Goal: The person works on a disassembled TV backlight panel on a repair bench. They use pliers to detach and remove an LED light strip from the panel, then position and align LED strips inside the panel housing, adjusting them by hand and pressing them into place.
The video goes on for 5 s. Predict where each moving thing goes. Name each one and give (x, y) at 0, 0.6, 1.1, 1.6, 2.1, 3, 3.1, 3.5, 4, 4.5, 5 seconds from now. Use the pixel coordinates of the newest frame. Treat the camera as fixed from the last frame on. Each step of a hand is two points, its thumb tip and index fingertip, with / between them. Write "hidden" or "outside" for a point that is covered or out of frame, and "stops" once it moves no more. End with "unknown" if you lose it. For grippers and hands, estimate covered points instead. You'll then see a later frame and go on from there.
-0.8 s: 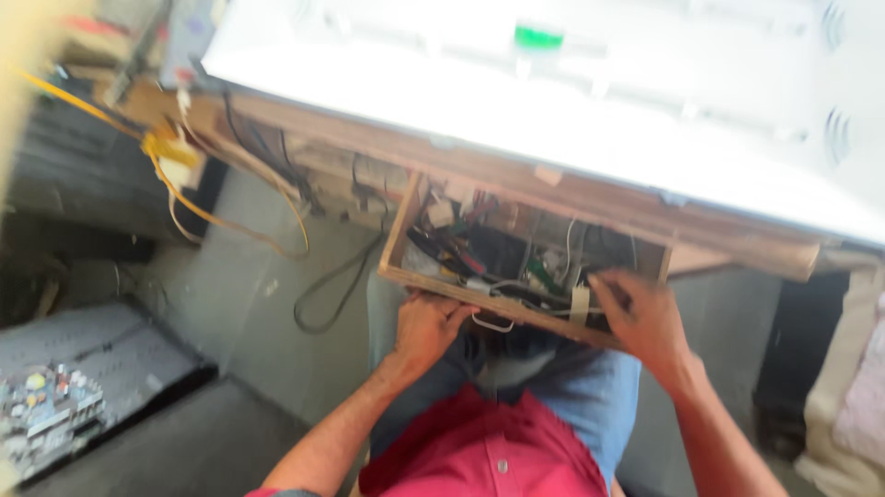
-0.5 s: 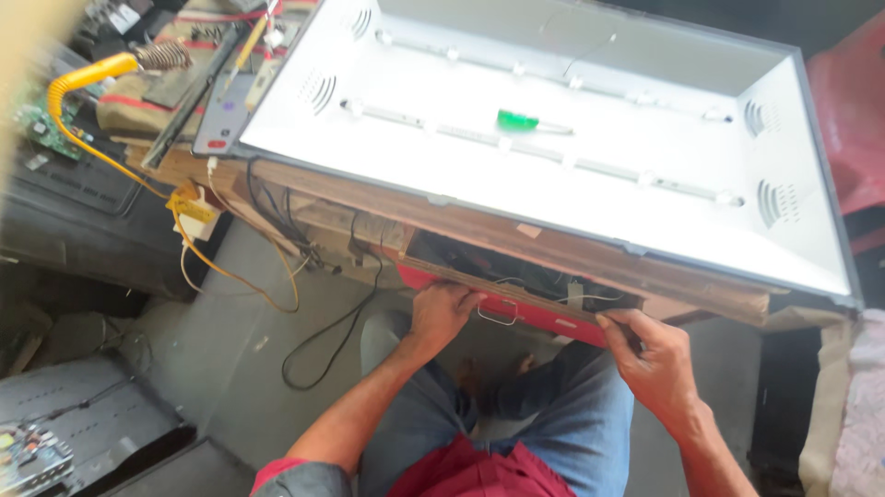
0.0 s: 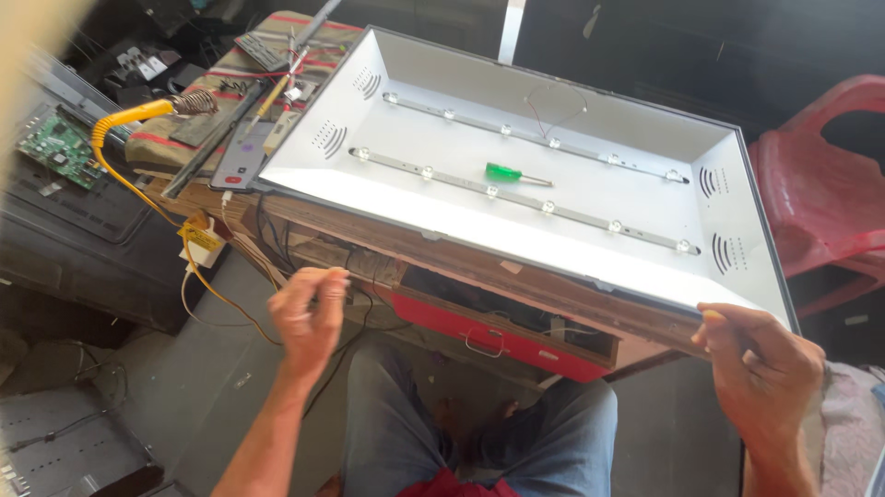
left hand: (342, 275)/(343, 275) (376, 188)/(369, 193) (459, 134)/(441, 145) (690, 431)/(687, 425) (688, 438)/(741, 434) (531, 168)/(538, 148) (528, 166)/(533, 142) (480, 136)/(457, 101) (478, 133)/(455, 105) (478, 133)/(455, 105) (475, 140)/(451, 108)
right hand: (706, 314)/(706, 305) (678, 217)/(676, 207) (684, 201)/(684, 194) (714, 242)/(715, 237) (696, 241)/(697, 234) (569, 132)/(549, 124) (569, 132)/(568, 131) (627, 168)/(630, 159) (637, 179)/(632, 170) (640, 178)/(631, 171) (693, 167)/(690, 162)

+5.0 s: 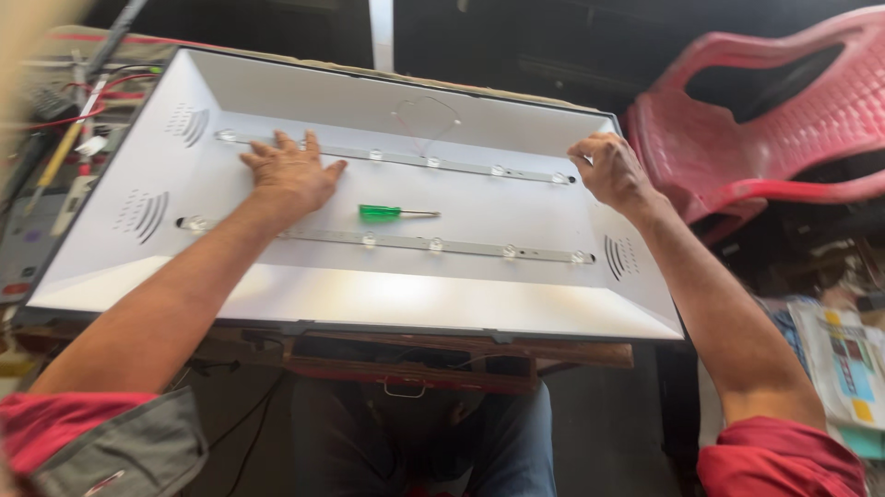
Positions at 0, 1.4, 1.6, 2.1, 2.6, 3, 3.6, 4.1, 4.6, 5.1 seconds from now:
right hand: (574, 159)/(570, 154) (558, 177)/(556, 172) stops

